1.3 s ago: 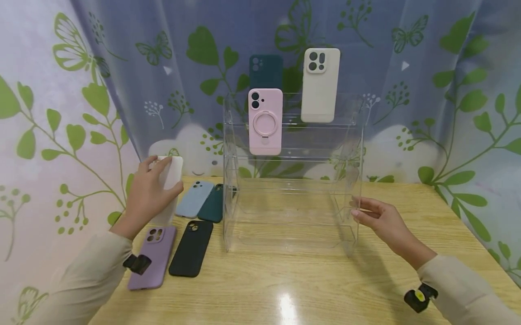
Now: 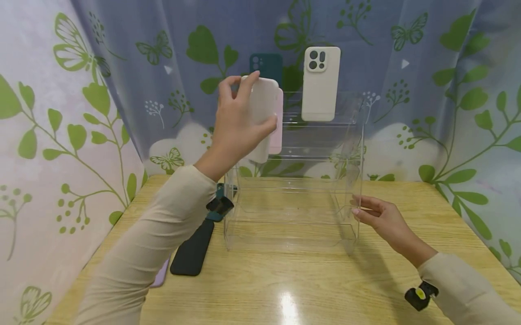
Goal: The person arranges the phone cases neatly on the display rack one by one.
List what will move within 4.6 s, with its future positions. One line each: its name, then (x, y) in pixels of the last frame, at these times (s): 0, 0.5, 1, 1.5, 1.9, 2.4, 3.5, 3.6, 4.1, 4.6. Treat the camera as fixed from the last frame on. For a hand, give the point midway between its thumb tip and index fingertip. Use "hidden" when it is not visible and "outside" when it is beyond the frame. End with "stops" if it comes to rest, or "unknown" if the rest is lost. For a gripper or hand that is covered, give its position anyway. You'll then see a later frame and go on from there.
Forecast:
small white phone case: (259, 119) (299, 108) (317, 109) (321, 116) (325, 116) (320, 122) stops
left hand: (266, 98) (302, 88) (313, 89) (323, 99) (328, 98) (324, 105) (319, 124) (319, 124) (320, 122) (302, 119)

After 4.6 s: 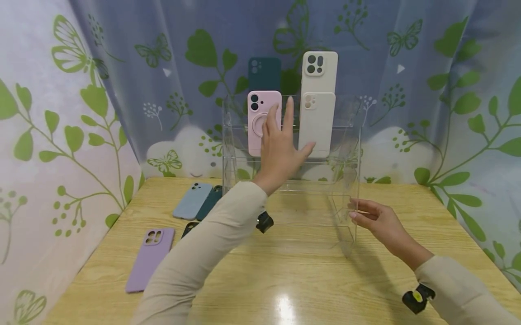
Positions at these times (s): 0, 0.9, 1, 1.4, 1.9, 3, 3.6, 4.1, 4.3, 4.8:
purple phone case: (151, 259) (151, 259) (151, 259) (151, 259) (152, 259) (153, 242) (162, 207) (186, 180) (195, 168) (230, 146)
left hand: (300, 122) (199, 171) (191, 179) (173, 211) (170, 233) (167, 216) (174, 181) (195, 154) (203, 144) (235, 123)

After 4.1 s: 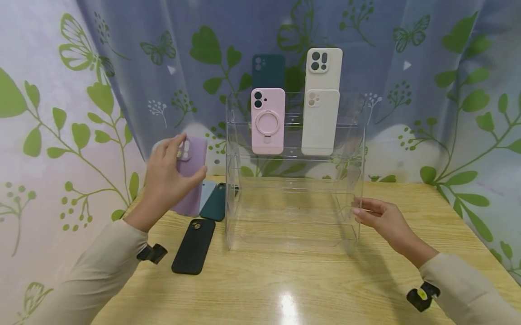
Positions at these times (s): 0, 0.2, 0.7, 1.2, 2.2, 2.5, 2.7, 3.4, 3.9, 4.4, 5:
purple phone case: (190, 176) (198, 165) (233, 142) (262, 136) (269, 154) stops
left hand: (199, 151) (207, 141) (238, 120) (262, 118) (274, 136) (273, 136) (274, 136) (275, 138) (252, 133) (209, 164) (208, 212)

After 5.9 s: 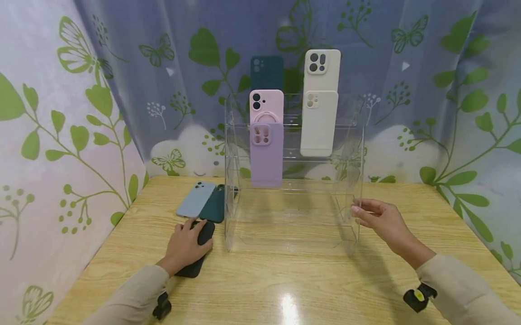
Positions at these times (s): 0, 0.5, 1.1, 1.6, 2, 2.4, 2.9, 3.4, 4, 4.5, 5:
black phone case: (194, 248) (191, 242) (180, 215) (180, 195) (191, 180) (210, 163) (248, 149) (293, 145) (313, 149) (315, 157) (317, 158)
left hand: (211, 226) (207, 218) (195, 190) (194, 170) (203, 154) (220, 139) (255, 126) (295, 125) (316, 130) (320, 138) (323, 139)

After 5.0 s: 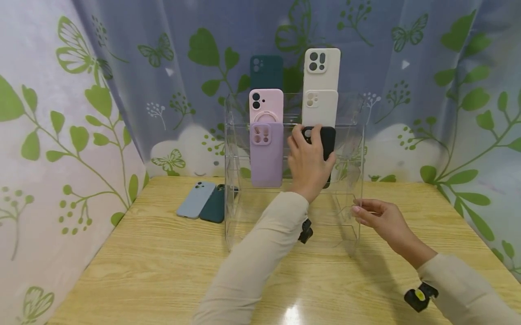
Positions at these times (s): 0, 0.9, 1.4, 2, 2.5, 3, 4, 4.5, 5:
light blue phone case: (196, 200) (196, 200) (196, 200) (196, 200) (196, 200) (196, 200) (196, 199) (193, 204) (184, 216)
left hand: (324, 139) (324, 141) (319, 134) (260, 130) (212, 150) (200, 177) (200, 201) (194, 206) (185, 218)

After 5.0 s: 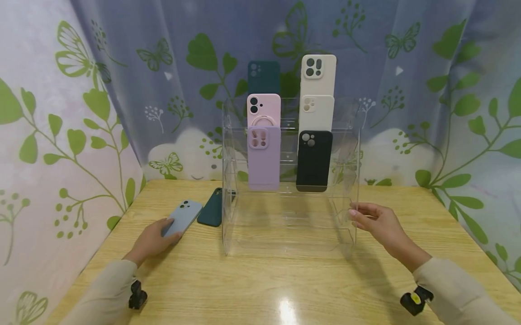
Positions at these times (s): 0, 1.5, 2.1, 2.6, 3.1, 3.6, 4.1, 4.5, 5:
light blue phone case: (182, 219) (178, 220) (170, 211) (164, 193) (168, 176) (190, 160) (237, 162) (260, 178) (262, 194)
left hand: (182, 222) (192, 204) (182, 191) (177, 173) (180, 155) (198, 139) (241, 141) (264, 159) (268, 174)

